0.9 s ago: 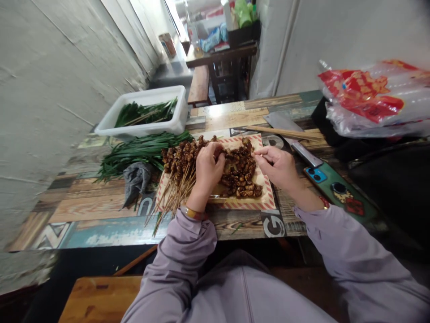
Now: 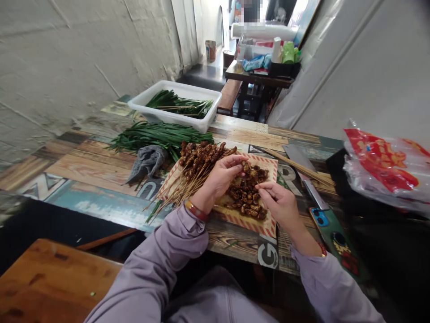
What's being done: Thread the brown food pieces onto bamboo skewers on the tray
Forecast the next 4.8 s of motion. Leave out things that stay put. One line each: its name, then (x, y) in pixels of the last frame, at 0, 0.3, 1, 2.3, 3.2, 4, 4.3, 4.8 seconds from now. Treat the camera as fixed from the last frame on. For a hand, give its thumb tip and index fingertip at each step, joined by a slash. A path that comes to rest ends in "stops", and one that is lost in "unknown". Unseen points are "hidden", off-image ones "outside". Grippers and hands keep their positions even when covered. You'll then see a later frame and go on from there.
brown food piece: (247, 169) (246, 169) (250, 173) (248, 176) (248, 176) (249, 178) (249, 177) (249, 173)
left hand: (247, 167)/(247, 161) (248, 167)/(246, 160) (248, 165)/(249, 160) (240, 160)/(237, 156) (240, 161)/(236, 158) (243, 163)/(238, 159) (244, 165)/(238, 160) (246, 164)/(242, 158)

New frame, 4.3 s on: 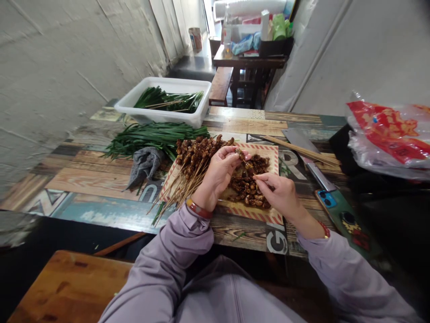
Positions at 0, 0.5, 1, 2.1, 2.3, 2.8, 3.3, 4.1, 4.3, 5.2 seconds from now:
bamboo skewer with brown food pieces: (250, 170) (251, 168) (252, 165) (250, 166) (248, 167) (248, 168) (248, 167) (251, 163) (255, 161) (267, 150)
brown food piece: (249, 167) (249, 163) (251, 162) (247, 162) (245, 163) (245, 164) (246, 163) (250, 160) (254, 157) (267, 148)
brown food piece: (241, 155) (244, 153) (244, 150) (240, 152) (236, 150) (237, 150) (239, 151) (244, 148) (248, 145) (262, 134)
left hand: (242, 155)/(236, 150) (243, 154)/(239, 148) (252, 158)/(255, 156) (237, 146)/(238, 149) (232, 144)/(236, 146) (234, 146)/(234, 145) (238, 148)/(239, 148) (243, 149)/(246, 152) (251, 157)/(251, 151) (244, 173)/(247, 172)
right hand: (258, 181)/(252, 180) (259, 177)/(253, 178) (258, 176)/(254, 173) (260, 180)/(254, 176) (259, 181)/(252, 178) (258, 182)/(252, 180) (258, 182)/(252, 178) (261, 177)/(255, 174) (263, 174)/(258, 171) (275, 168)/(270, 165)

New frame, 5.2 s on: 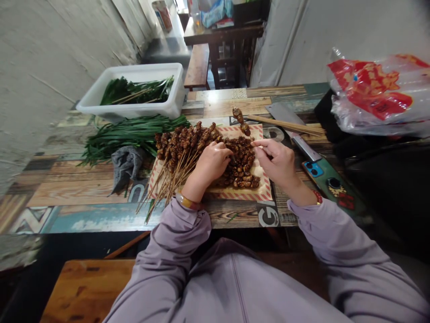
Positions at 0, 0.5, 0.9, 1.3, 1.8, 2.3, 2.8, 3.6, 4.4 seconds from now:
bamboo skewer with brown food pieces: (246, 131) (245, 131) (243, 133) (242, 137) (235, 143) (234, 146) (230, 150) stops
brown food piece: (245, 129) (244, 130) (243, 132) (242, 136) (235, 142) (234, 145) (229, 149) stops
brown food piece: (238, 115) (237, 116) (235, 119) (234, 122) (225, 128) (224, 135) (219, 143) stops
brown food piece: hidden hidden hidden hidden (219, 142) (215, 136) (205, 135) stops
left hand: (229, 158)/(233, 158) (230, 157)/(235, 156) (234, 164)/(234, 163) (235, 165)/(232, 165) (219, 137)/(220, 138) (215, 134)/(213, 136) (203, 130)/(201, 132) (201, 129)/(201, 134) (205, 131)/(203, 133)
right hand: (256, 149)/(251, 147) (256, 150)/(250, 147) (254, 152)/(250, 149) (252, 154)/(248, 150) (250, 158)/(244, 156) (247, 160)/(240, 158) (246, 165)/(240, 163) stops

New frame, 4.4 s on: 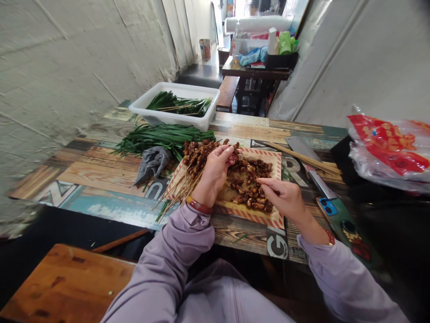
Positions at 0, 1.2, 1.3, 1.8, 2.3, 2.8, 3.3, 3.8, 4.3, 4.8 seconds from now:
bamboo skewer with brown food pieces: (249, 169) (251, 169) (251, 169) (249, 168) (249, 168) (252, 156) (251, 158) (253, 157) (253, 167) (254, 167)
brown food piece: (251, 170) (251, 168) (251, 169) (249, 168) (249, 167) (255, 162) (255, 162) (258, 165) (254, 168) (254, 167)
brown food piece: (242, 161) (243, 161) (244, 161) (242, 161) (243, 160) (250, 151) (248, 152) (249, 150) (247, 157) (249, 159)
brown food piece: (234, 153) (235, 153) (235, 153) (234, 153) (236, 153) (242, 140) (241, 141) (242, 139) (237, 146) (237, 146)
left hand: (236, 148)/(232, 149) (236, 148)/(232, 150) (236, 148)/(232, 150) (237, 148)/(232, 150) (238, 148)/(232, 150) (253, 157)/(252, 159) (256, 162)/(253, 165) (259, 164)/(259, 166) (245, 151)/(249, 151) (249, 154)/(250, 155)
right hand: (264, 186)/(256, 183) (265, 185)/(263, 190) (265, 185)/(263, 190) (263, 185)/(261, 191) (262, 184)/(260, 190) (266, 179)/(263, 184) (264, 180)/(263, 185) (265, 179)/(264, 184) (263, 182)/(260, 186) (263, 182)/(261, 187)

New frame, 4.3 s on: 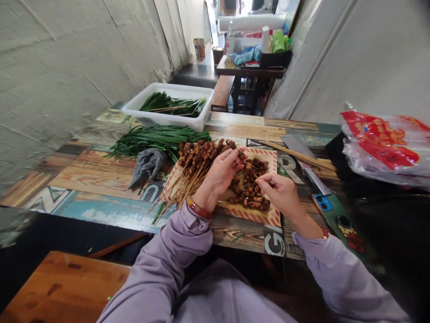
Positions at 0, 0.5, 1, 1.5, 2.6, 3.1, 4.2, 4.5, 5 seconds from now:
left hand: (239, 150)/(244, 150) (243, 153)/(246, 154) (230, 145)/(237, 145) (229, 145)/(231, 144) (234, 150)/(236, 146) (247, 157)/(247, 158) (243, 153)/(246, 153) (247, 157)/(249, 158) (233, 147)/(235, 145)

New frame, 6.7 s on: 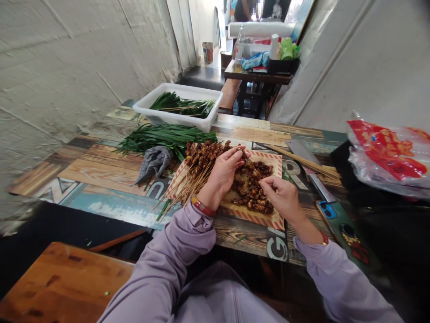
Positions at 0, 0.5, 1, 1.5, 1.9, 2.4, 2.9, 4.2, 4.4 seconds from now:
bamboo skewer with brown food pieces: (252, 168) (251, 168) (252, 168) (255, 164) (258, 166) (257, 159) (259, 152) (197, 176) (199, 180)
brown food piece: (255, 174) (254, 174) (255, 175) (257, 169) (257, 170) (262, 168) (261, 157) hidden hidden
brown food piece: (249, 164) (248, 165) (249, 165) (252, 160) (254, 163) (251, 150) (256, 143) hidden hidden
brown food piece: (243, 154) (241, 155) (243, 155) (245, 150) (251, 155) (243, 137) (252, 128) hidden hidden
left hand: (245, 152)/(246, 149) (241, 149)/(245, 150) (242, 151)/(247, 152) (244, 148)/(247, 150) (253, 156)/(253, 156) (251, 158)/(247, 154) (195, 224)/(198, 200) (194, 154)/(193, 144) (190, 155)/(189, 145)
right hand: (262, 183)/(260, 187) (262, 184)/(259, 187) (263, 184)/(261, 188) (264, 179)/(261, 183) (263, 180)/(259, 178) (271, 180)/(268, 182) (267, 184)/(264, 182) (198, 190)/(205, 177) (206, 196)/(213, 180)

